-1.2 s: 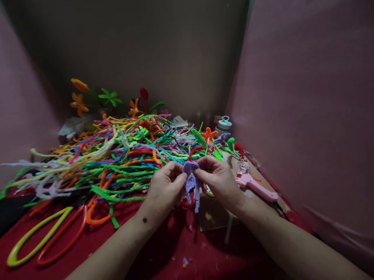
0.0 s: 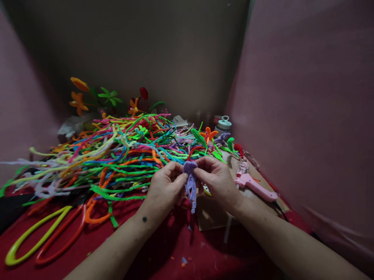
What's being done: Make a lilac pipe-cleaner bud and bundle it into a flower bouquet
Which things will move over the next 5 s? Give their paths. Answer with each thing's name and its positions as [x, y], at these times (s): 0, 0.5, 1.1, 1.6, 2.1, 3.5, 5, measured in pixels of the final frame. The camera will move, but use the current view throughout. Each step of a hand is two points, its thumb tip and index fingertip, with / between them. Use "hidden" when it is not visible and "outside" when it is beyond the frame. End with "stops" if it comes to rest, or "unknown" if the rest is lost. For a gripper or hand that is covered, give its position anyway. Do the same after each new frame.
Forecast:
left hand: [193, 174]/[188, 176] [192, 174]/[188, 176] [188, 169]/[184, 173] [189, 169]/[183, 166] [184, 173]/[188, 169] [183, 173]/[187, 171] [184, 174]/[186, 174]
right hand: [192, 169]/[194, 171] [191, 169]/[191, 171] [186, 176]/[184, 185] [188, 176]/[191, 189] [191, 182]/[195, 192] [190, 178]/[190, 186] [196, 172]/[189, 175]

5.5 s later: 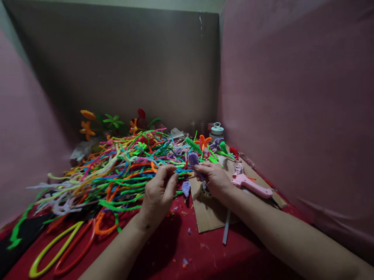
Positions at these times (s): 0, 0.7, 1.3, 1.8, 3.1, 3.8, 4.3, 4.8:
lilac pipe-cleaner petal: [193, 161] [193, 160] [195, 158] [192, 160] [183, 173] [193, 162] [198, 157] [196, 159]
lilac pipe-cleaner petal: [186, 188] [186, 188] [186, 188] [186, 188] [186, 188] [186, 188] [187, 186] [187, 177]
left hand: [177, 176]/[177, 172] [178, 180]/[180, 177] [176, 180]/[177, 174] [178, 182]/[180, 178] [179, 172]/[181, 172] [178, 171]/[178, 166] [188, 192]/[184, 189] [183, 187]/[183, 175]
right hand: [194, 167]/[195, 171] [195, 166]/[193, 170] [196, 165]/[197, 172] [194, 165]/[195, 173] [187, 177]/[186, 187] [191, 170]/[191, 175] [196, 163]/[199, 170] [194, 167]/[193, 167]

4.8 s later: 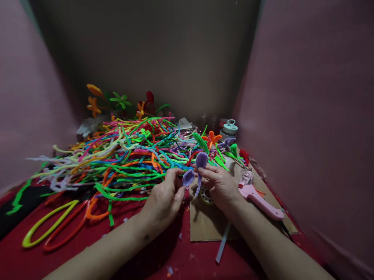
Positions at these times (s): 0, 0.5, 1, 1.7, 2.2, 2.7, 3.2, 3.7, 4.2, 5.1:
lilac pipe-cleaner petal: [202, 161] [198, 165] [196, 166] [194, 167] [194, 167] [221, 152] [208, 159] [193, 173] stops
left hand: [182, 188]/[184, 175] [187, 182]/[188, 179] [187, 183]/[190, 192] [185, 180]/[191, 179] [185, 180]/[190, 182] [193, 181]/[193, 192] [190, 180]/[189, 186] [189, 177]/[189, 180] [189, 177]/[188, 181] [189, 180]/[186, 182]
right hand: [198, 170]/[196, 169] [195, 172]/[192, 173] [194, 173]/[191, 175] [191, 175]/[187, 178] [191, 178]/[185, 177] [214, 159]/[218, 167] [203, 168]/[209, 174] [187, 183]/[191, 192] [188, 178]/[182, 190] [188, 183]/[187, 192]

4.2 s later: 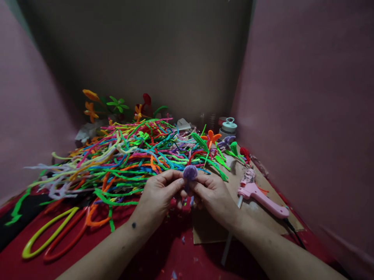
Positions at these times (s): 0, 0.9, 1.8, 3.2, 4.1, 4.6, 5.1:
lilac pipe-cleaner petal: [191, 173] [192, 176] [190, 175] [187, 178] [189, 179] [183, 169] [169, 160]
lilac pipe-cleaner petal: [187, 184] hidden hidden hidden [199, 204] [187, 200] [187, 200]
pink hot glue gun: [252, 191] [252, 191] [252, 191] [252, 191] [251, 189] [267, 185] [225, 146]
left hand: [188, 179]/[188, 182] [189, 181]/[186, 183] [188, 184]/[187, 187] [191, 191]/[192, 190] [188, 189]/[184, 194] [186, 183]/[186, 180] [173, 173]/[170, 172]
right hand: [188, 179]/[182, 191] [188, 185]/[187, 194] [187, 190]/[192, 196] [185, 192]/[190, 201] [258, 194]/[255, 177] [260, 198]/[257, 179] [220, 161]/[212, 159]

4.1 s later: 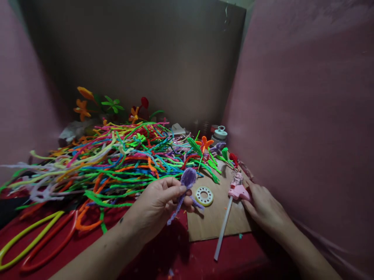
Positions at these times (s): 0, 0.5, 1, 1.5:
lilac pipe-cleaner petal: [188, 179] [182, 170] [168, 162] [167, 160]
lilac pipe-cleaner petal: [196, 202] [184, 200] stops
pink hot glue gun: [240, 191] [253, 185] [221, 150] [213, 170]
left hand: [187, 188]/[184, 192] [185, 182]/[185, 180] [172, 174]/[169, 173] [170, 171]/[167, 173]
right hand: [245, 194]/[243, 180] [247, 196]/[245, 180] [217, 162]/[209, 161] [205, 178]/[199, 177]

